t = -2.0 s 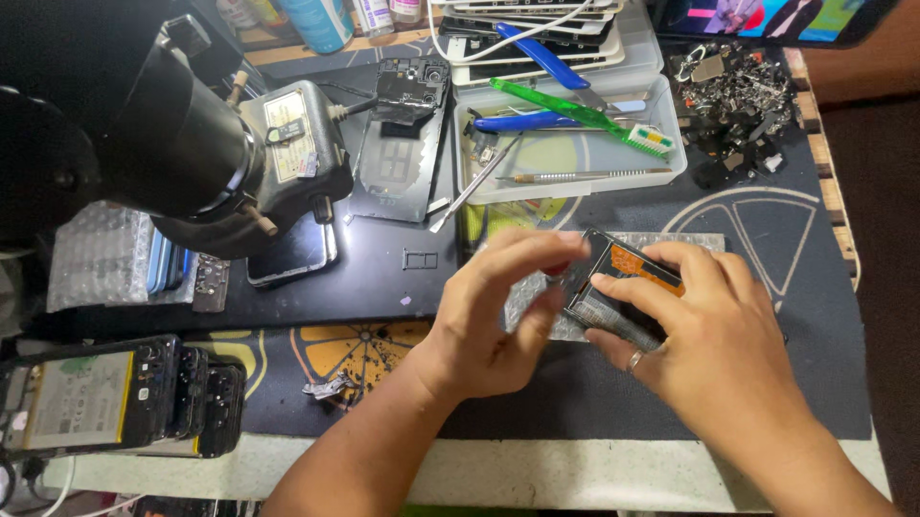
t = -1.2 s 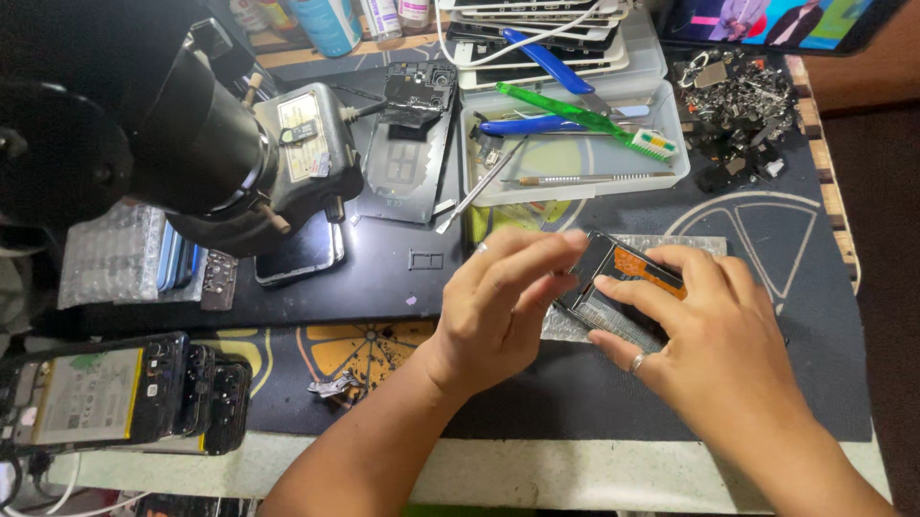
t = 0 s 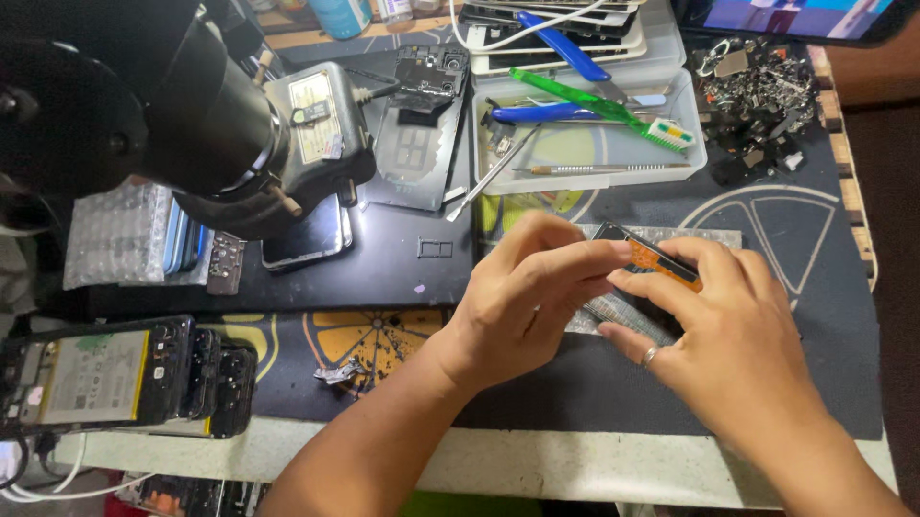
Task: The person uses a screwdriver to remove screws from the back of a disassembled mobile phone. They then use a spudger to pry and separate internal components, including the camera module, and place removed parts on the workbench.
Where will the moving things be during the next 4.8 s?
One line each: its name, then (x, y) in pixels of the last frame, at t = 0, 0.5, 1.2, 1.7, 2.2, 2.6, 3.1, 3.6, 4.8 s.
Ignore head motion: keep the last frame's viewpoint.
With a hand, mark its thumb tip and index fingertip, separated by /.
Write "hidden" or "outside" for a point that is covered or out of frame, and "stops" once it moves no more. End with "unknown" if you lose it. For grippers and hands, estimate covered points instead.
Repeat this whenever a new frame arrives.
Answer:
disassembled phone with orange battery tab: (668, 294) (669, 294) (670, 297) (674, 302) (665, 301) (675, 305) (678, 314) (675, 306) (646, 260)
red-capped precision screwdriver: hidden hidden (574, 266) (562, 261) (551, 257) (499, 245) (493, 233) (507, 230) (518, 233)
left hand: (609, 283)/(623, 244) (598, 285)/(613, 237) (580, 277)/(570, 235) (590, 279)/(610, 245) (564, 249)/(550, 202) (522, 246)/(511, 230) (528, 236)/(500, 214) (540, 244)/(522, 215) (547, 253)/(485, 188)
right hand: (607, 334)/(622, 276) (612, 336)/(621, 278) (609, 338)/(618, 276) (611, 338)/(626, 276) (636, 368)/(618, 272) (648, 357)/(636, 281) (663, 359)/(633, 297) (658, 357)/(634, 297) (623, 296)/(623, 286)

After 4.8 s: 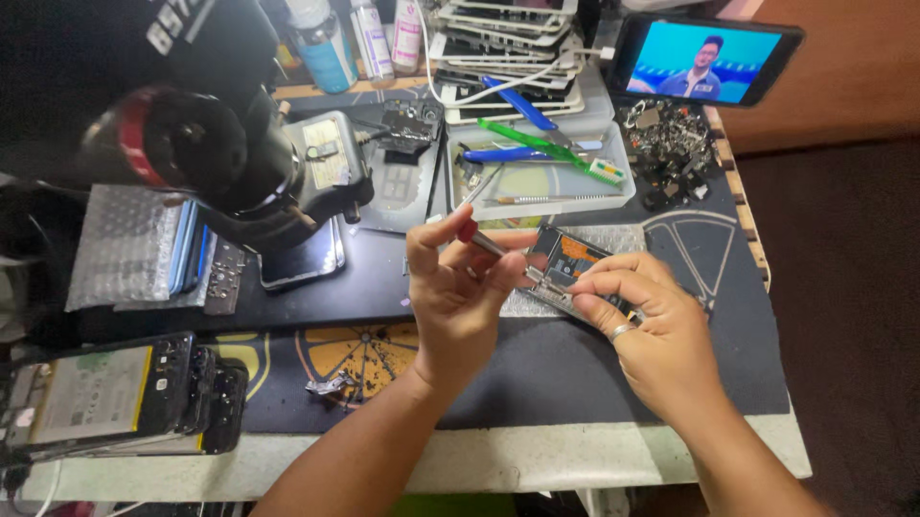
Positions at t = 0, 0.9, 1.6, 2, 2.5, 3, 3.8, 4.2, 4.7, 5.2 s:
red-capped precision screwdriver: (493, 248) (523, 274) (506, 268) (507, 277) (505, 276) (512, 278) hidden hidden hidden hidden
left hand: (516, 263)/(467, 214) (537, 281)/(494, 250) (517, 279)/(464, 235) (515, 291)/(457, 263) (515, 288)/(454, 253) (530, 294)/(467, 257) (525, 272)/(522, 233) (526, 269)/(526, 232) (529, 267)/(531, 231) (532, 267)/(537, 233)
right hand: (576, 301)/(577, 293) (569, 304)/(579, 287) (593, 294)/(584, 296) (593, 296)/(585, 295) (588, 297)/(582, 297) (591, 295)/(585, 294) (569, 342)/(574, 279) stops

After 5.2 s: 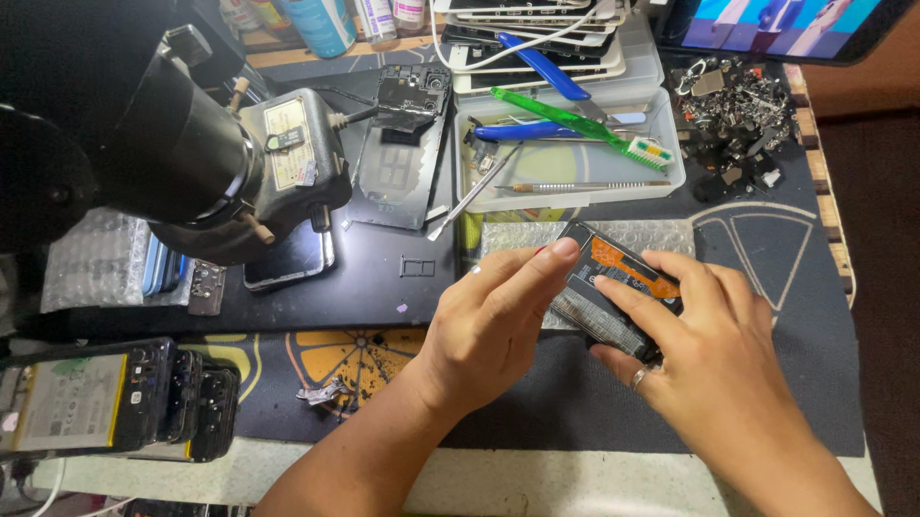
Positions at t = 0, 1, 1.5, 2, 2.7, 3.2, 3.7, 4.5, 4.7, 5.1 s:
red-capped precision screwdriver: hidden hidden (552, 269) (558, 273) hidden hidden hidden hidden (534, 274) (526, 258)
left hand: (555, 277)/(562, 244) (565, 282)/(582, 244) (570, 279)/(559, 231) (560, 276)/(575, 236) (572, 283)/(592, 238) (573, 275)/(599, 232) (576, 295)/(587, 245) (575, 286)/(597, 248) (540, 274)/(510, 235) (538, 261)/(521, 216)
right hand: (601, 361)/(602, 287) (608, 365)/(605, 282) (609, 362)/(606, 284) (602, 351)/(594, 278) (588, 342)/(586, 304) (593, 340)/(582, 305) (589, 337)/(586, 302) (588, 335)/(583, 297) (597, 339)/(572, 295) (613, 338)/(567, 289)

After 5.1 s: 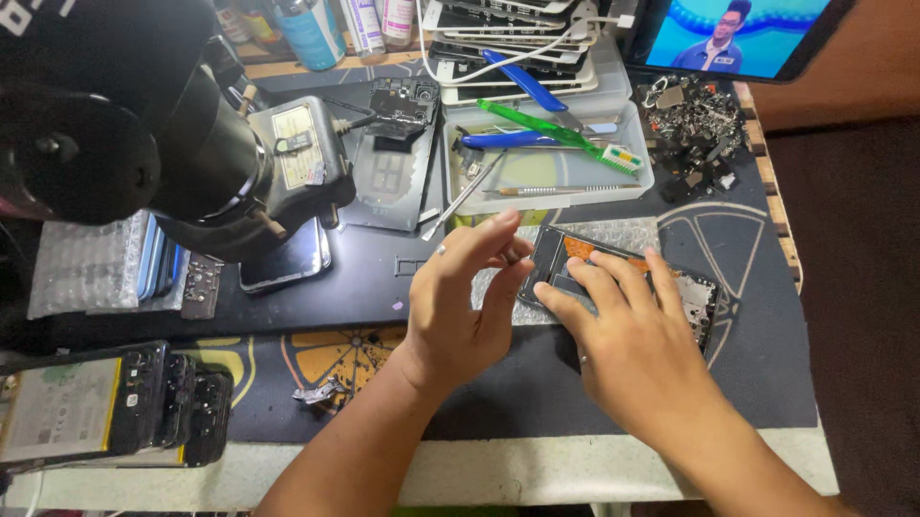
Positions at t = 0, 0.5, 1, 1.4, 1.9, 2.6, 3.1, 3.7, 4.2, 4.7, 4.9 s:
disassembled phone with orange battery tab: (621, 286) (612, 288) (625, 308) (638, 308) (692, 324) (660, 300) (600, 294) stops
red-capped precision screwdriver: (510, 253) (506, 257) (505, 250) (501, 245) (502, 242) (481, 249) (466, 249) (459, 252) (400, 246) (404, 249) (407, 251)
left hand: (521, 258)/(507, 213) (517, 264)/(516, 214) (518, 259)/(510, 209) (516, 254)/(502, 205) (517, 250)/(503, 200) (501, 251)/(465, 220) (486, 252)/(438, 226) (486, 256)/(434, 220) (432, 251)/(336, 226) (436, 255)/(332, 232) (437, 257)/(337, 235)
right hand: (590, 332)/(547, 287) (571, 338)/(553, 289) (574, 370)/(558, 314) (606, 377)/(588, 343) (736, 411)/(715, 369) (735, 358)/(765, 322) (651, 265)/(645, 244) (578, 355)/(595, 259) (571, 360)/(564, 271) (570, 357)/(578, 274) (572, 355)/(576, 278)

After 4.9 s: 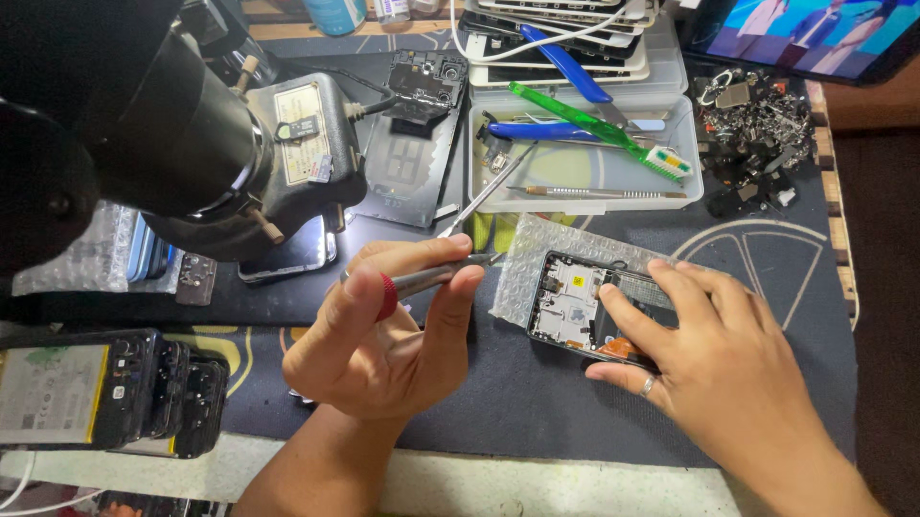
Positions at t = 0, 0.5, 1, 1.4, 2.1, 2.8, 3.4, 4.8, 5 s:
disassembled phone with orange battery tab: (632, 313) (633, 316) (630, 318) (631, 316) (637, 308) (669, 302) (739, 287) (720, 318) (715, 318)
red-capped precision screwdriver: (433, 276) (409, 286) (385, 289) (388, 249) (371, 243) (465, 271) (514, 296) (545, 241) (538, 237)
left hand: (465, 275)/(350, 265) (452, 274)/(314, 289) (435, 278)/(277, 299) (431, 242)/(294, 219) (418, 256)/(322, 164) (463, 295)/(436, 297) (464, 307)/(469, 310) (581, 283)/(589, 277) (576, 273)/(588, 267)
right hand: (598, 375)/(612, 292) (602, 375)/(617, 290) (603, 381)/(606, 295) (601, 374)/(603, 291) (625, 381)/(619, 287) (650, 361)/(675, 262) (773, 293)/(700, 265) (742, 303)/(708, 295) (730, 300)/(699, 288)

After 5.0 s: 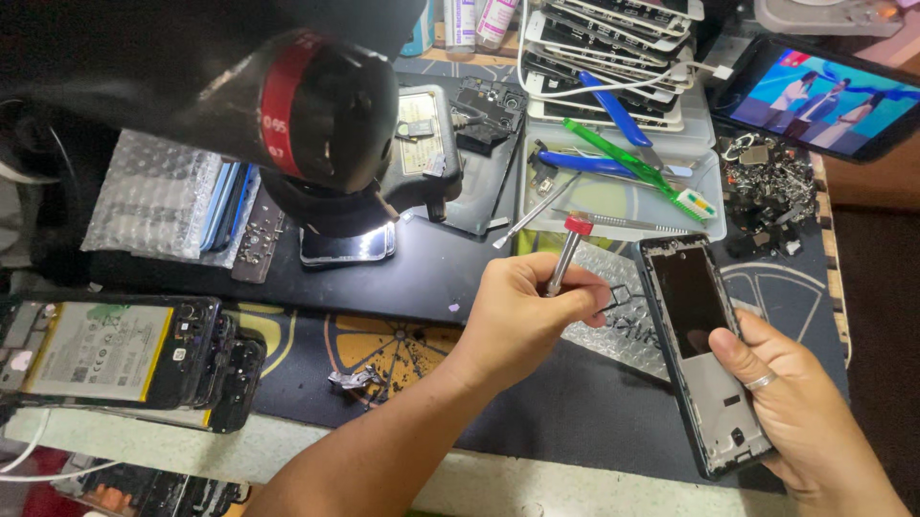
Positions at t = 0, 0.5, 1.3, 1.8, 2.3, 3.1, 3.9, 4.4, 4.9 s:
disassembled phone with orange battery tab: (704, 352) (692, 354) (692, 380) (684, 386) (674, 366) (750, 370) (694, 334) (658, 327) (658, 327)
red-capped precision screwdriver: (563, 260) (570, 263) (562, 258) (566, 266) (547, 258) (545, 262) (590, 321) (627, 384) (624, 377)
left hand: (597, 295)/(606, 291) (604, 294)/(602, 290) (613, 323)/(610, 253) (615, 325)/(616, 265) (585, 289)/(597, 262) (591, 277)/(581, 262) (560, 322)/(557, 322) (600, 357)/(587, 355) (596, 355)/(583, 351)
right hand: (719, 336)/(690, 324) (703, 337)/(681, 320) (693, 354)/(666, 342) (687, 361)/(656, 350) (673, 363)/(663, 332) (808, 394)/(684, 344) (711, 297)/(716, 279) (553, 135)/(560, 111) (500, 130)/(493, 67)

